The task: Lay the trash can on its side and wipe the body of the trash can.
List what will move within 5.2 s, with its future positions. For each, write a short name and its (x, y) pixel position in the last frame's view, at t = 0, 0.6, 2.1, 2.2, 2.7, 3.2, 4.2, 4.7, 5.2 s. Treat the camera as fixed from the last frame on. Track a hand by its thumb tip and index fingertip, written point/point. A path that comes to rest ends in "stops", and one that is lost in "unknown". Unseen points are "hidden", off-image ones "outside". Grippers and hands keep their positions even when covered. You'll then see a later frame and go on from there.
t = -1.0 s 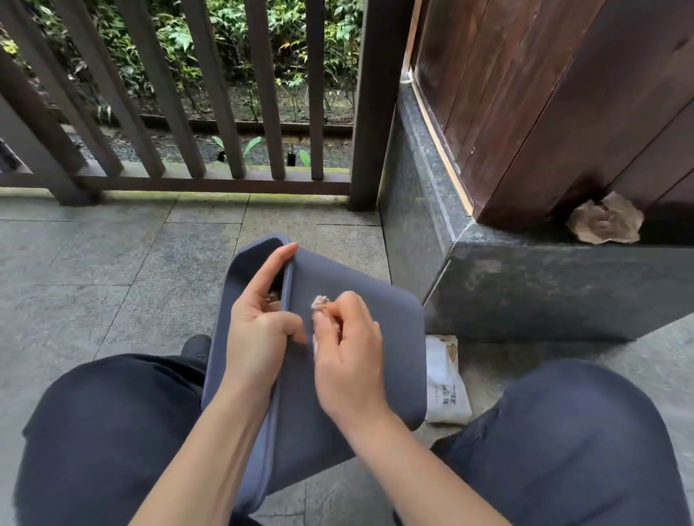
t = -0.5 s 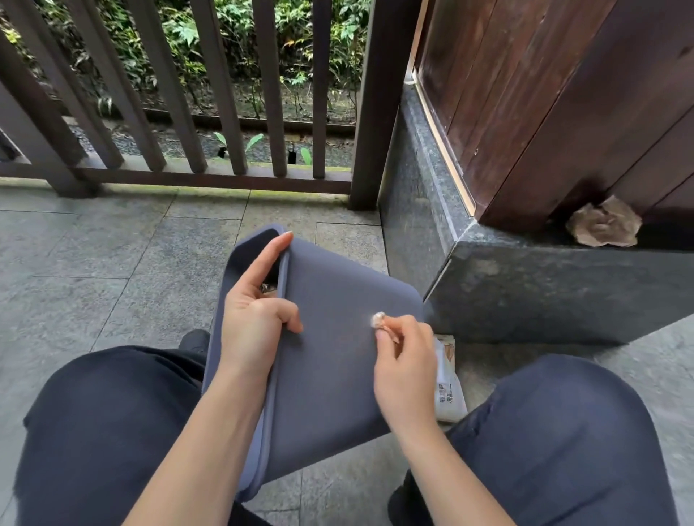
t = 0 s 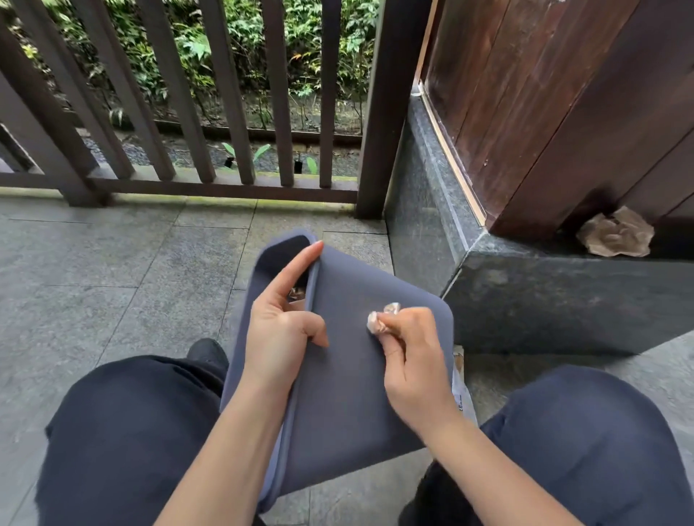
gray plastic trash can: (334, 363) (327, 372) (356, 338) (354, 339) (369, 344) (363, 344) (354, 323) (349, 332) (352, 327)
small crumpled stained tissue: (381, 319) (362, 266) (385, 305) (380, 321) (376, 309) (365, 286) (381, 264) (367, 264) (388, 255)
left hand: (321, 339)/(326, 244) (347, 354)/(333, 259) (367, 352)/(366, 283) (363, 354)/(362, 285) (364, 348)/(364, 281) (356, 340)/(362, 277) (359, 328)/(371, 276) (351, 328)/(360, 274) (331, 313)/(321, 256)
right hand: (383, 329)/(374, 320) (334, 275)/(345, 264) (382, 328)/(364, 298) (378, 325)/(367, 299) (377, 313)/(372, 288) (346, 296)/(363, 266) (354, 277)/(373, 249) (349, 274)/(360, 253) (375, 260)/(389, 244)

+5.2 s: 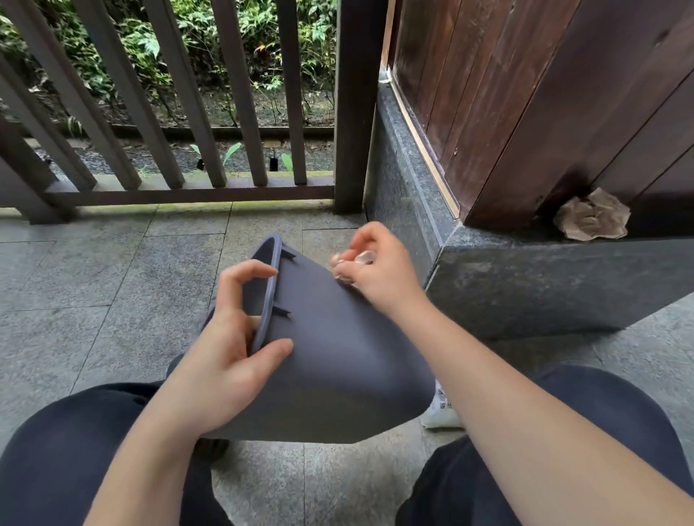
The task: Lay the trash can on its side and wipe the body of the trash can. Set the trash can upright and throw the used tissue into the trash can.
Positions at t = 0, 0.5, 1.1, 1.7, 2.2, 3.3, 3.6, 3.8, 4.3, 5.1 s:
gray plastic trash can: (311, 349) (305, 358) (312, 365) (311, 348) (290, 405) (296, 411) (314, 376) (316, 315) (340, 266) (337, 226)
small crumpled stained tissue: (354, 261) (414, 328) (340, 287) (434, 334) (318, 345) (320, 334) (339, 277) (339, 242) (367, 204) (353, 237)
left hand: (289, 336)/(271, 275) (295, 325)/(280, 256) (286, 317)/(263, 246) (282, 314)/(259, 246) (284, 336)/(255, 292) (291, 338)/(272, 311) (316, 284)/(306, 268) (325, 245)/(325, 236) (344, 208)/(346, 214) (305, 270)/(304, 236)
right hand: (340, 268)/(352, 250) (414, 323)/(418, 316) (339, 286)/(333, 276) (433, 338)/(434, 331) (318, 349)/(314, 335) (324, 341)/(321, 336) (343, 280)/(338, 278) (344, 245)/(339, 242) (371, 209)/(369, 205) (356, 239)/(353, 235)

